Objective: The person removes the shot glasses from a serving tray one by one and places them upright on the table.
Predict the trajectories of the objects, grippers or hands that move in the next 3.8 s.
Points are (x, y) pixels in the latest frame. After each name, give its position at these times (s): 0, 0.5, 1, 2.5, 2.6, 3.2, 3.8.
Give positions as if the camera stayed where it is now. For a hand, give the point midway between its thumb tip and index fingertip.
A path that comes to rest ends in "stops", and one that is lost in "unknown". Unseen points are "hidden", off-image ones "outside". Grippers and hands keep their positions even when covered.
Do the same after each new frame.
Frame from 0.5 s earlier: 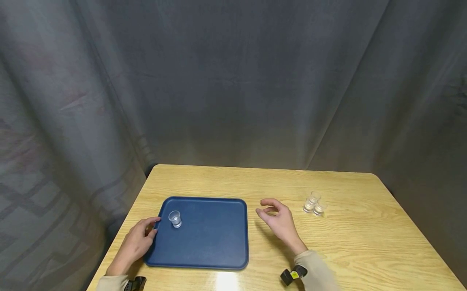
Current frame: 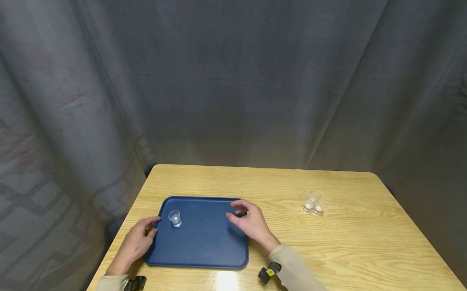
clear shot glass: (175, 219) (175, 219) (175, 219) (187, 209) (190, 208) (221, 195) (263, 187)
right hand: (231, 212) (200, 216) (177, 218) (185, 208) (189, 207) (223, 193) (269, 184)

